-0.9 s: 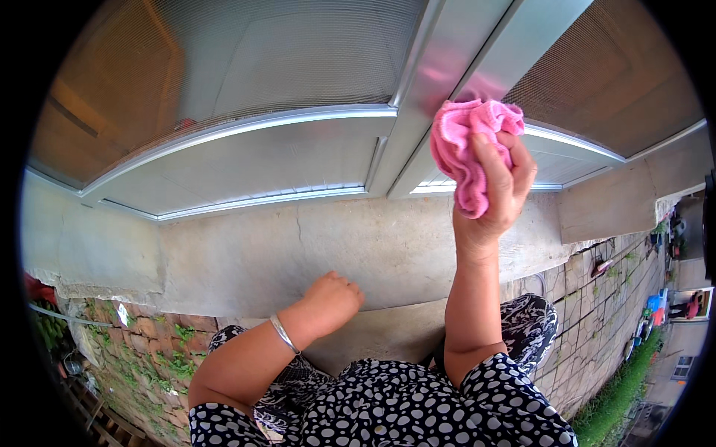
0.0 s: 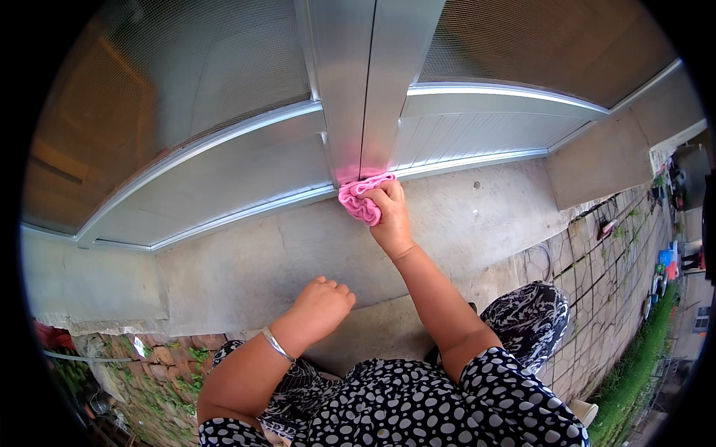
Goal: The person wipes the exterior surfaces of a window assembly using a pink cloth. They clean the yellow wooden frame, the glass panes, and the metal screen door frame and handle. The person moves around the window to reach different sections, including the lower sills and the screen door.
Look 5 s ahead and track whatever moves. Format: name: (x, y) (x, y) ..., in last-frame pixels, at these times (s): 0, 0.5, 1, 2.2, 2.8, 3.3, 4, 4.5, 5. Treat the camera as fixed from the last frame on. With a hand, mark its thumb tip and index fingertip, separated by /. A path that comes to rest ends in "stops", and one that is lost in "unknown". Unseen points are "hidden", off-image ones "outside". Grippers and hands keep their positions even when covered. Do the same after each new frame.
pink cloth: (362, 197) (422, 152) (396, 157) (411, 157) (399, 172) (436, 145) (418, 163) (452, 142) (423, 170)
right hand: (366, 208)/(362, 196) (404, 171)/(426, 150) (389, 168)/(405, 148) (414, 165)/(422, 146) (404, 178)/(409, 161) (441, 149)/(453, 127) (428, 166)/(440, 152) (459, 149)/(467, 125) (428, 174)/(433, 156)

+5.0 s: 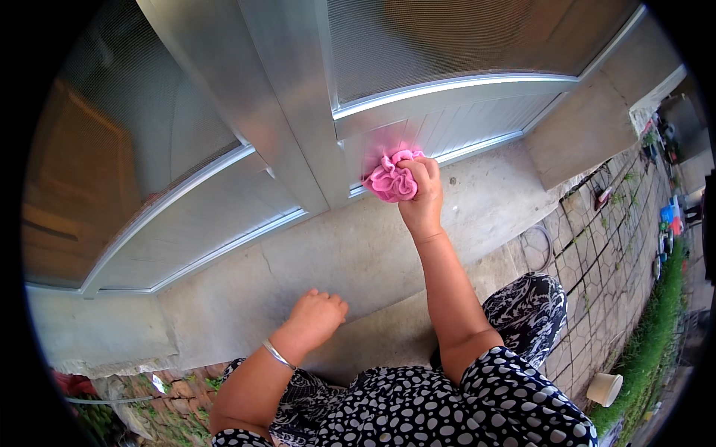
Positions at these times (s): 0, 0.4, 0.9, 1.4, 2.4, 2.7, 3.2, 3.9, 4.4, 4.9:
pink cloth: (393, 175) (403, 146) (390, 156) (382, 184) (392, 157) (400, 154) (386, 176) (432, 136) (419, 154) (423, 148)
right hand: (400, 179)/(401, 160) (406, 153)/(415, 127) (401, 168)/(407, 137) (385, 190)/(391, 170) (391, 161)/(405, 125) (395, 154)/(416, 124) (386, 179)/(398, 161) (440, 136)/(451, 116) (426, 159)/(432, 142) (431, 152)/(440, 135)

